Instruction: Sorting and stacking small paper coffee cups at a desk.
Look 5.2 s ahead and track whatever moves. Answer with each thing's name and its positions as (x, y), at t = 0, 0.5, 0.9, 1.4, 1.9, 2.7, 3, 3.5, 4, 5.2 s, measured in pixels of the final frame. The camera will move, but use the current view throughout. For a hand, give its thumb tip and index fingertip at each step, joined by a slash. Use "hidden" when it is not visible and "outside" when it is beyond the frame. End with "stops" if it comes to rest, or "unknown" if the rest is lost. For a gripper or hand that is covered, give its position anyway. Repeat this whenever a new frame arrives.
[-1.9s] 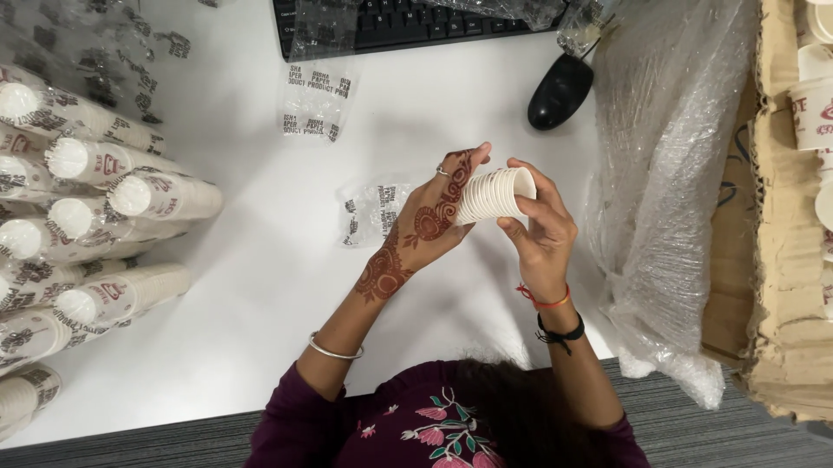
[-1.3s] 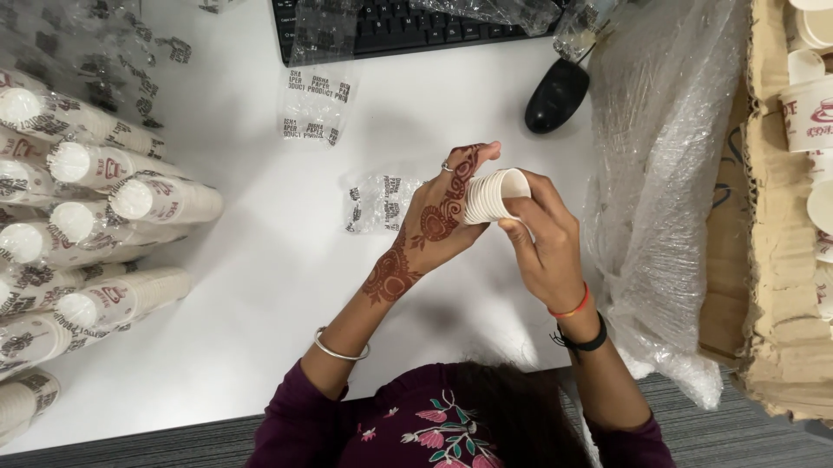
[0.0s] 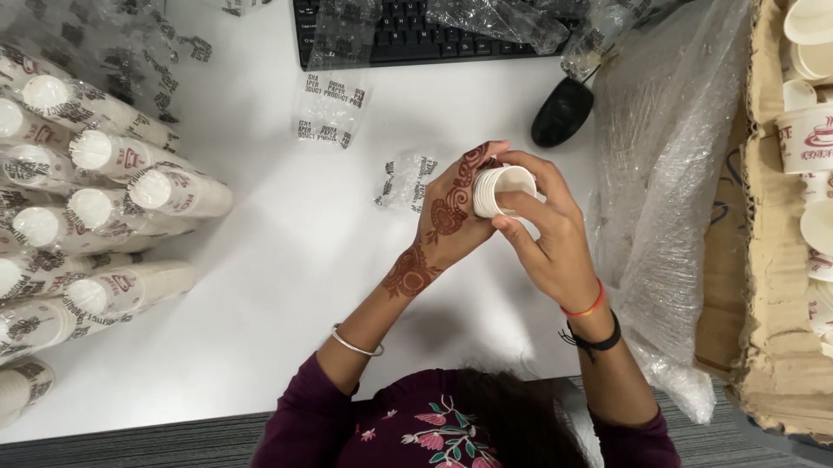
tall stack of white paper cups: (492, 191) (503, 206) (479, 213) (465, 209) (480, 211) (475, 195) (467, 152) (474, 174) (487, 157) (462, 175)
clear printed plastic sleeve: (410, 182) (424, 177) (462, 222) (452, 216) (420, 205) (475, 195) (459, 144) (470, 172) (491, 164) (464, 175)
left hand: (517, 202)/(505, 143) (525, 213)/(523, 154) (486, 271)/(476, 166) (465, 232)/(463, 171) (498, 236)/(500, 185) (503, 174)/(483, 134) (530, 209)/(518, 172) (508, 225)/(494, 222) (550, 267)/(524, 266) (482, 174)/(475, 163)
right hand: (490, 218)/(490, 205) (475, 232)/(486, 207) (514, 196)/(496, 202) (488, 213)/(466, 213) (446, 251)/(464, 229) (470, 196)/(477, 176) (503, 177)/(500, 165) (513, 190)/(509, 171) (533, 186)/(544, 196) (478, 187)/(474, 174)

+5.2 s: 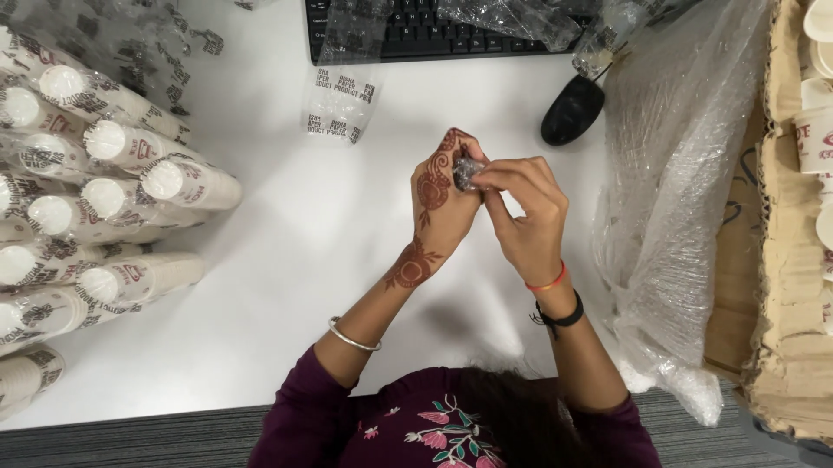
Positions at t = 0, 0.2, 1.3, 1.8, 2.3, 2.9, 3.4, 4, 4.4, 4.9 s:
tall stack of white paper cups: (465, 174) (475, 169) (457, 185) (255, 215) (178, 227) stops
clear printed plastic sleeve: (467, 174) (480, 169) (455, 185) (256, 217) (178, 227) stops
clear printed plastic sleeve: (344, 78) (344, 78) (344, 78) (344, 78) (344, 78) (368, 94) (495, 203) (476, 191) (472, 216) (394, 145)
left hand: (485, 173)/(478, 162) (489, 163)/(480, 157) (419, 168)/(414, 164) (246, 267)/(233, 259) (245, 277)/(235, 265) (354, 266)/(348, 249) (414, 242)/(413, 212) (445, 232)/(432, 213) (486, 240)/(454, 242) (413, 195)/(421, 192)
right hand: (481, 186)/(477, 173) (493, 169)/(496, 150) (456, 220)/(481, 156) (254, 256)/(244, 184) (212, 259)/(193, 234) (341, 189)/(331, 173) (560, 190)/(568, 171) (527, 213)/(585, 178) (487, 251)/(496, 248) (603, 320)/(630, 308)

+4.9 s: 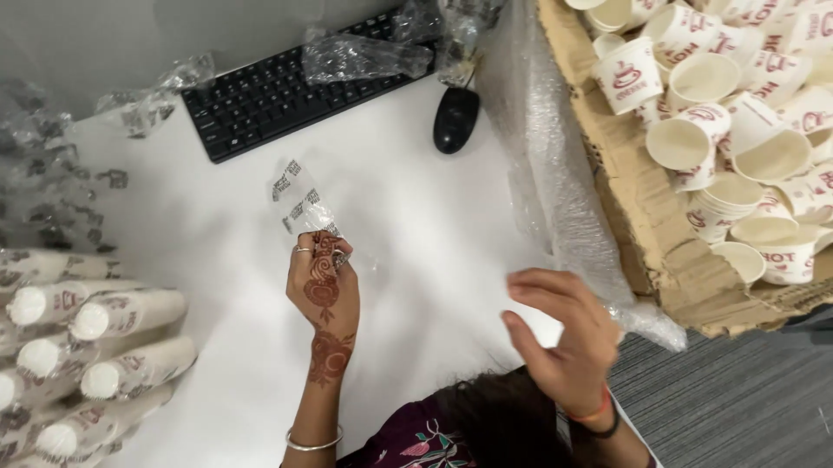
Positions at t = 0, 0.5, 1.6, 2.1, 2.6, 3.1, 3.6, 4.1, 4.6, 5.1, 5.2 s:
bunch of printed paper cups: hidden (786, 125) (781, 101) (417, 154) (360, 162) stops
bunch of printed paper cups: hidden hidden hidden hidden hidden (730, 82) (711, 97) (791, 104) (439, 198) (447, 180) (447, 180)
short stack of printed paper cups: hidden hidden hidden hidden hidden hidden hidden (798, 183) (470, 257) (445, 226) (445, 226)
left hand: (332, 250)/(337, 245) (646, 218)/(677, 74) (731, 140)/(806, 23) (431, 166)/(424, 115) (418, 153)/(429, 77) (667, 111)/outside (645, 116)/(719, 34) (735, 94)/(747, 59) (434, 197)/(432, 154) (412, 201)/(397, 113) (442, 199)/(429, 101)
right hand: (505, 306)/(518, 289) (777, 226)/outside (749, 148)/outside (416, 195)/(428, 119) (449, 227)/(487, 110) (750, 117)/outside (697, 123)/(738, 25) (766, 115)/(794, 84) (426, 231)/(441, 156) (450, 226)/(469, 164) (533, 249)/(585, 187)

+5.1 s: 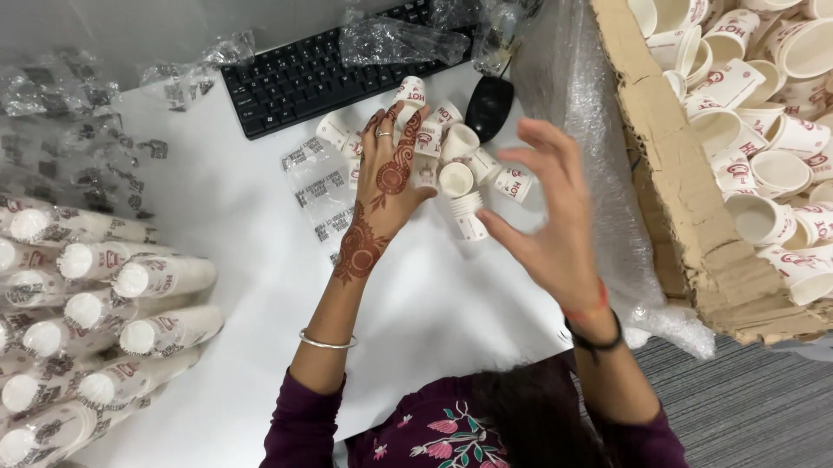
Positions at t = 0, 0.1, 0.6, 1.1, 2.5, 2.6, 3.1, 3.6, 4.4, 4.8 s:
bunch of printed paper cups: hidden hidden (760, 154) (755, 149) (432, 128) stops
short stack of printed paper cups: (467, 218) (467, 218) hidden hidden (480, 234) (482, 243) (425, 282) (382, 314) (374, 378) (384, 373)
left hand: (434, 192)/(423, 104) (465, 190)/(456, 93) (733, 155)/(750, 95) (739, 153)/(733, 128) (380, 295)/(364, 264) (380, 299)/(369, 275) (417, 292)/(417, 267) (399, 333)/(374, 301) (395, 409)/(366, 358) (404, 397)/(378, 352)
right hand: (475, 217)/(497, 156) (559, 242)/(616, 182) (730, 219)/(746, 140) (742, 198)/(753, 133) (470, 255)/(479, 225) (472, 257)/(481, 232) (441, 296)/(438, 283) (406, 324)/(401, 317) (401, 391)/(383, 342) (411, 383)/(394, 341)

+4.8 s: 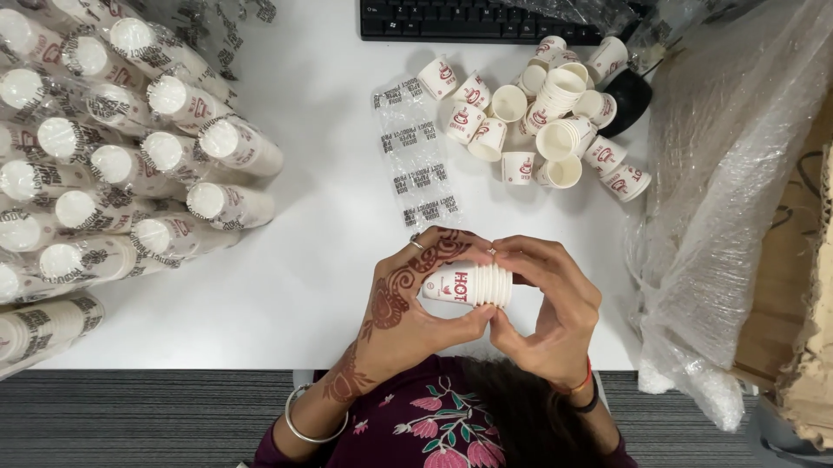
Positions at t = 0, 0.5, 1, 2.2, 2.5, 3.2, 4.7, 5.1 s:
short stack of printed paper cups: (469, 285) (456, 249) (465, 232) (468, 249) (469, 250) (476, 251) (483, 255) (474, 251)
few nested printed paper cups: (561, 172) (561, 172) (554, 187) (495, 243) (496, 245) (502, 246) (508, 252) (479, 251)
left hand: (491, 312)/(486, 259) (476, 264)/(465, 217) (482, 249)/(473, 211) (491, 267)/(482, 220) (493, 268)/(485, 222) (496, 273)/(494, 226) (496, 272)/(493, 229) (498, 273)/(487, 217)
right hand: (489, 306)/(500, 257) (485, 274)/(517, 199) (571, 203)/(574, 195) (501, 264)/(501, 260) (504, 265)/(505, 265) (513, 263)/(514, 219) (488, 262)/(502, 225) (470, 266)/(499, 215)

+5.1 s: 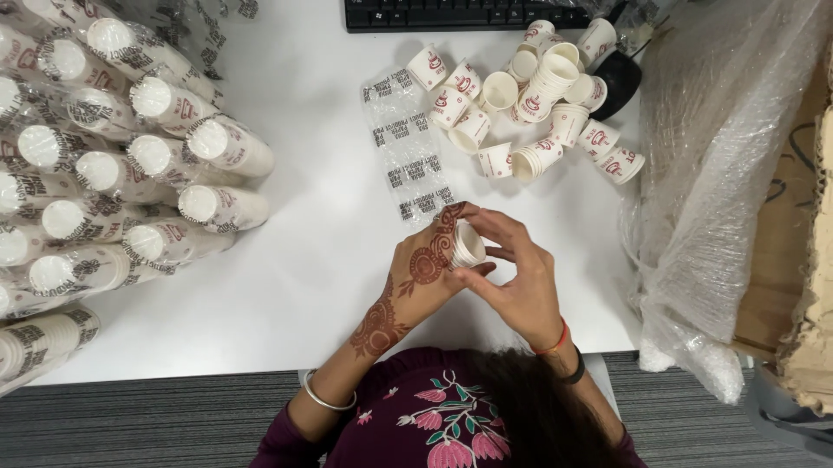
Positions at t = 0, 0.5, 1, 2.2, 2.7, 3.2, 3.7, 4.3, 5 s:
short stack of printed paper cups: (465, 246) (453, 232) (467, 221) (479, 224) (479, 224) (479, 224) (479, 224) (479, 224) hidden
few nested printed paper cups: (471, 244) (456, 231) (468, 221) hidden hidden hidden hidden hidden hidden
printed paper cup: (496, 161) (502, 175) (525, 179) hidden hidden hidden hidden hidden hidden
short stack of wider paper cups: (551, 78) (551, 78) (551, 78) (560, 78) (488, 168) (419, 177) (440, 196) (450, 208) (450, 212)
small printed paper cup: hidden hidden hidden hidden (455, 274) (468, 324) (483, 284) hidden hidden
few nested printed paper cups: (535, 159) (535, 159) (535, 159) (535, 159) (535, 159) (535, 159) (535, 159) (519, 184) (480, 202)
left hand: (490, 267)/(476, 210) (482, 243)/(465, 218) (486, 245)/(471, 188) (499, 249)/(492, 202) (500, 195)/(485, 141) (435, 196)/(404, 154) (463, 213)/(448, 156) (476, 224)/(462, 177) (484, 233)/(472, 181)
right hand: (461, 261)/(488, 208) (501, 168)/(505, 151) (520, 204)/(524, 199) (553, 98)/(562, 83) (505, 187)/(499, 180) (474, 337)/(457, 309) (506, 294)/(502, 284) (526, 207)/(531, 198) (533, 193)/(520, 175)

